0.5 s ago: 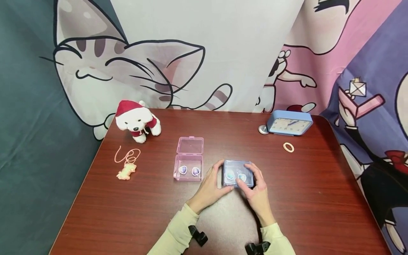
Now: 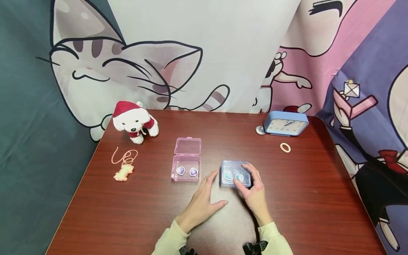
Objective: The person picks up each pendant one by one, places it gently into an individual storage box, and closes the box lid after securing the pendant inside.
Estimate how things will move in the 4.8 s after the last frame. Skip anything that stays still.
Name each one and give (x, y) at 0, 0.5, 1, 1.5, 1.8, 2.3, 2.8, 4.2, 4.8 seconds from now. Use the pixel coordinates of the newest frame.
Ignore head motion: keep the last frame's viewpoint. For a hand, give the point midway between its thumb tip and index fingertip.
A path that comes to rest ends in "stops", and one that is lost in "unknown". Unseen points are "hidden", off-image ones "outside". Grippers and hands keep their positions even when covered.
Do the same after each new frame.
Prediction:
left hand: (222, 186) (183, 165) (177, 167) (179, 167) (180, 168) (179, 168) (179, 168) (179, 168) (175, 172)
right hand: (238, 174) (237, 175) (217, 160) (198, 145) (199, 145) (196, 150) (187, 166) (186, 168) (223, 164)

